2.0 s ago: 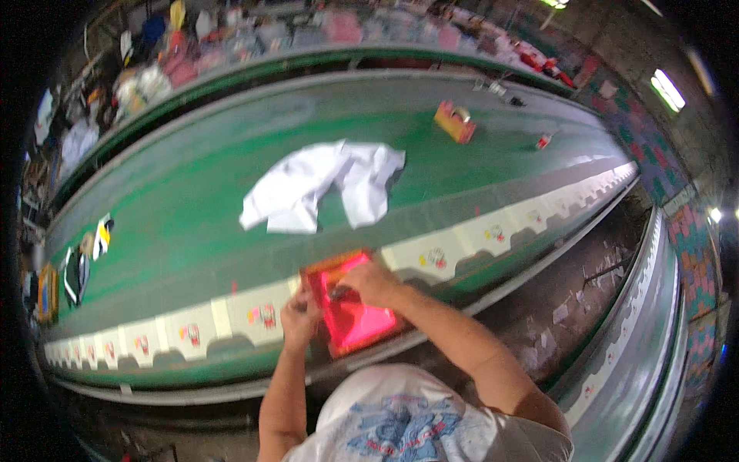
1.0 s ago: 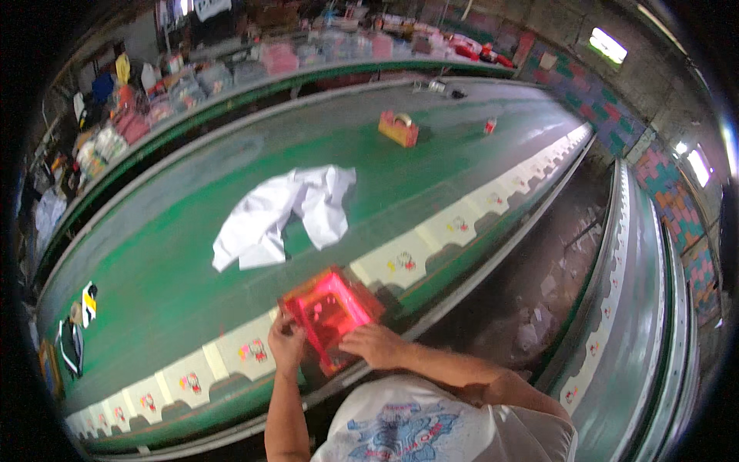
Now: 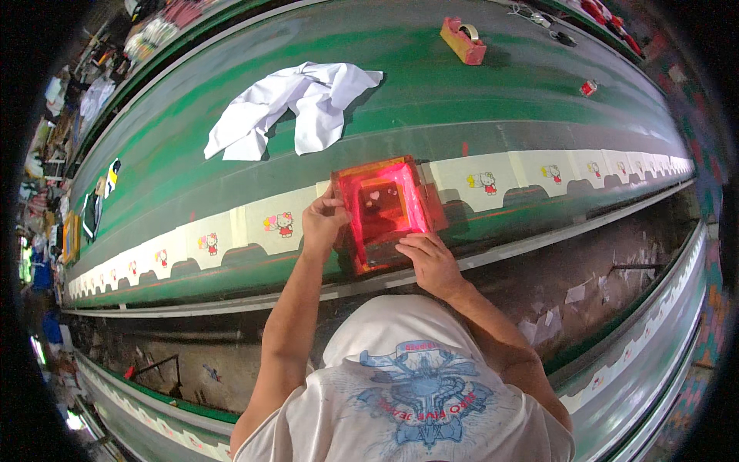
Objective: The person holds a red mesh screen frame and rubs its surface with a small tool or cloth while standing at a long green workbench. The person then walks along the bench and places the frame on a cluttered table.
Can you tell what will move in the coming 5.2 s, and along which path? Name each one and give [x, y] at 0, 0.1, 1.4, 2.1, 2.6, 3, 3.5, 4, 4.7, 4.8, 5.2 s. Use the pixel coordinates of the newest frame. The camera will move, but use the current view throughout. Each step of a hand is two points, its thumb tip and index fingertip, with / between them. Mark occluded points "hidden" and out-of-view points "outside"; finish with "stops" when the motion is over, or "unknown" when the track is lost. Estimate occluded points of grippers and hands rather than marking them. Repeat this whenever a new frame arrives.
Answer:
red mesh screen frame: [383, 215] [384, 215] [387, 217] [386, 214] [457, 197] [479, 196] stops
small dark squeegee: [388, 251] [388, 251] [379, 187] [392, 252] [469, 233] [491, 229] [491, 228] [478, 178] [489, 233] [490, 234] [491, 241]
left hand: [351, 214]/[343, 206] [350, 217]/[341, 207] [353, 214]/[346, 210] [352, 214]/[344, 208] [425, 198]/[417, 192] [445, 197]/[438, 188] [446, 197]/[439, 190] [446, 196]/[440, 188] [451, 196]/[444, 190] [450, 197]/[443, 191] [457, 198]/[449, 192]
right hand: [412, 260]/[399, 246] [413, 260]/[400, 248] [397, 193]/[380, 182] [410, 260]/[398, 245] [489, 240]/[481, 229] [510, 237]/[503, 225] [502, 235]/[493, 221] [495, 185]/[482, 177] [501, 243]/[487, 227] [498, 249]/[489, 228] [474, 228]/[476, 192]

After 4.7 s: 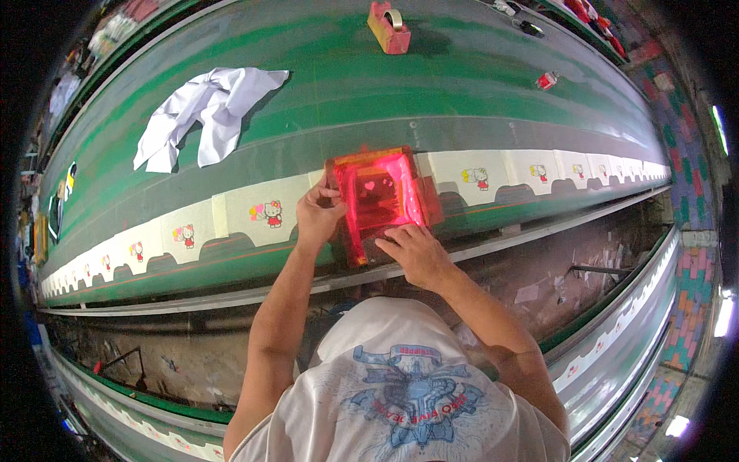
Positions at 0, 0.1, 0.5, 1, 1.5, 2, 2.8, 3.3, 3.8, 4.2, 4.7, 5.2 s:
red mesh screen frame: [376, 207] [375, 205] [375, 205] [376, 204] [412, 197] [468, 190] [471, 189] [469, 191] [466, 191] [467, 193] [470, 191] [520, 182]
small dark squeegee: [383, 247] [383, 248] [384, 256] [387, 254] [421, 239] [479, 224] [485, 216] [478, 222] [470, 183] [469, 183] [481, 224] [528, 214]
left hand: [346, 205]/[336, 199] [345, 206]/[335, 200] [347, 209]/[338, 202] [348, 208]/[337, 200] [378, 199]/[370, 192] [433, 191]/[426, 181] [430, 189]/[421, 180] [439, 189]/[431, 179] [436, 186]/[429, 178] [442, 186]/[435, 181] [437, 187]/[430, 181] [496, 180]/[492, 172]
right hand: [397, 259]/[381, 240] [392, 265]/[382, 242] [365, 242]/[370, 202] [392, 278]/[385, 254] [440, 252]/[431, 237] [496, 231]/[491, 220] [496, 224]/[489, 213] [492, 226]/[480, 215] [488, 188]/[474, 181] [484, 193]/[469, 178] [493, 232]/[484, 219] [539, 220]/[537, 211]

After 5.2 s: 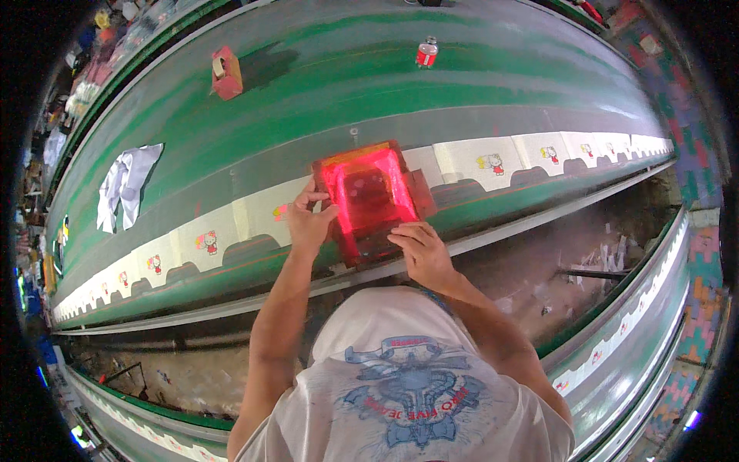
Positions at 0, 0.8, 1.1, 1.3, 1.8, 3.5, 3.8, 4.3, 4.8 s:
red mesh screen frame: [366, 202] [397, 198] [396, 197] [396, 197] [398, 199] [442, 188] [481, 178] stops
small dark squeegee: [378, 243] [408, 233] [406, 227] [406, 226] [408, 235] [454, 226] [496, 211] stops
left hand: [336, 206]/[327, 198] [360, 202]/[349, 194] [362, 202]/[352, 194] [363, 201]/[353, 192] [366, 198]/[356, 190] [409, 191]/[400, 180] [449, 180]/[441, 171] [452, 180]/[443, 172] [454, 176]/[445, 168]
right hand: [403, 248]/[391, 237] [435, 238]/[423, 228] [434, 233]/[420, 222] [431, 232]/[417, 219] [426, 240]/[409, 226] [474, 232]/[466, 219] [514, 219]/[507, 208] [521, 215]/[514, 204] [511, 211]/[500, 200]

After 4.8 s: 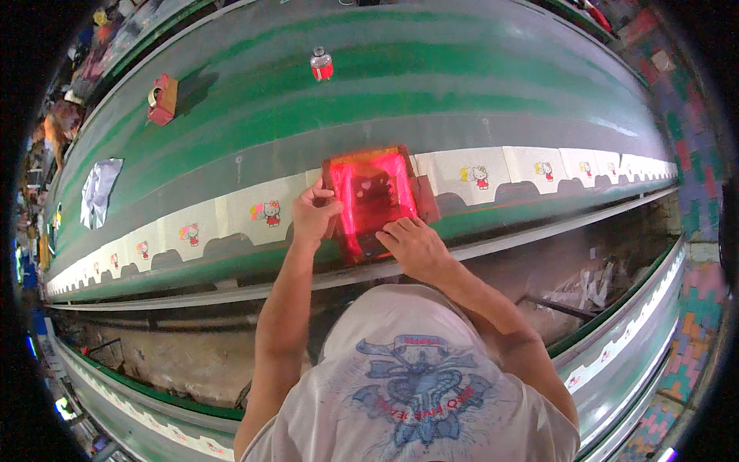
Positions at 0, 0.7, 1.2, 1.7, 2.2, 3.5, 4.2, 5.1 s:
red mesh screen frame: [372, 203] [375, 204] [376, 203] [419, 192] [467, 189] [467, 192] [470, 187] [538, 182]
small dark squeegee: [380, 241] [374, 194] [382, 246] [429, 235] [481, 227] [470, 163] [484, 225] [552, 211]
left hand: [341, 202]/[331, 193] [343, 199]/[336, 193] [342, 202]/[335, 190] [389, 192]/[381, 179] [428, 187]/[420, 175] [439, 190]/[432, 181] [435, 189]/[427, 178] [508, 181]/[501, 169]
right hand: [395, 247]/[383, 234] [394, 202]/[376, 188] [402, 253]/[383, 239] [450, 243]/[442, 230] [500, 235]/[494, 223] [488, 170]/[471, 158] [498, 235]/[490, 222] [564, 218]/[563, 208]

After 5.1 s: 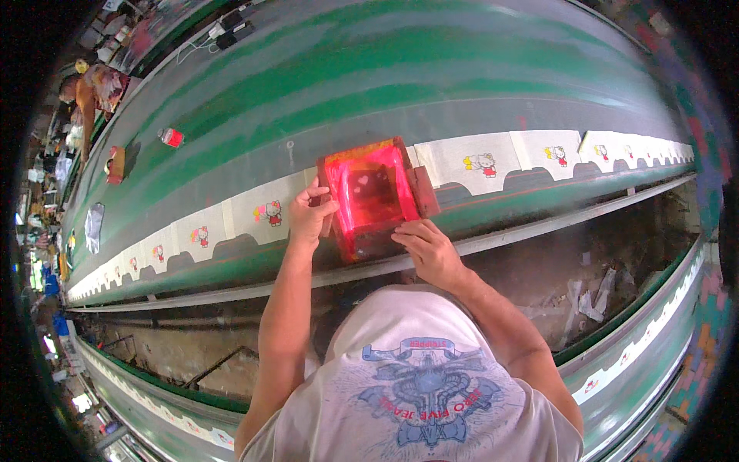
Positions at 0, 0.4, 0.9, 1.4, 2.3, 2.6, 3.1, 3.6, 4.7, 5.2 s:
red mesh screen frame: [369, 200] [370, 200] [381, 200] [375, 201] [375, 200] [376, 198] [426, 185] [475, 178] stops
small dark squeegee: [376, 241] [376, 243] [373, 184] [378, 223] [382, 248] [385, 249] [437, 233] [489, 213] [469, 149] [487, 212]
left hand: [335, 204]/[326, 190] [335, 206]/[327, 194] [345, 204]/[336, 191] [345, 205]/[337, 194] [346, 212]/[338, 200] [347, 208]/[339, 199] [392, 190]/[384, 180] [436, 180]/[427, 168] [444, 181]/[433, 171] [441, 179]/[431, 172]
right hand: [410, 248]/[396, 235] [400, 250]/[383, 237] [394, 188]/[375, 176] [395, 231]/[376, 214] [368, 228]/[369, 190] [393, 265]/[379, 238] [464, 248]/[452, 232] [515, 223]/[505, 206] [483, 156]/[466, 142] [494, 224]/[481, 205]

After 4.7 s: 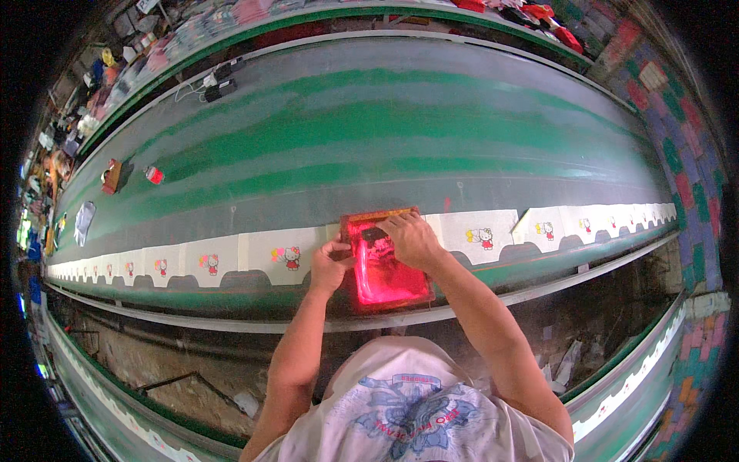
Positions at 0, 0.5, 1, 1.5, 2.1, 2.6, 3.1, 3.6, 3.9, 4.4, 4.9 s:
red mesh screen frame: [387, 261] [385, 258] [382, 260] [437, 250] [472, 248] [474, 250] [474, 251] [474, 250] [477, 246] [534, 239] [538, 240]
small dark squeegee: [380, 232] [388, 293] [386, 297] [444, 289] [482, 282] [483, 280] [475, 227] [482, 283] [487, 281] [543, 269] [551, 265]
left hand: [357, 260]/[349, 249] [356, 257]/[350, 249] [351, 258]/[348, 248] [404, 254]/[399, 242] [437, 251]/[430, 238] [442, 251]/[435, 239] [450, 250]/[442, 241] [443, 251]/[437, 241] [447, 249]/[441, 238] [508, 239]/[503, 228] [509, 242]/[502, 231]
right hand: [392, 239]/[379, 224] [395, 306]/[383, 287] [400, 308]/[392, 291] [463, 301]/[456, 285] [501, 292]/[494, 278] [494, 283]/[488, 274] [490, 233]/[478, 216] [495, 292]/[484, 274] [502, 292]/[495, 275] [556, 277]/[553, 264] [563, 273]/[560, 259]

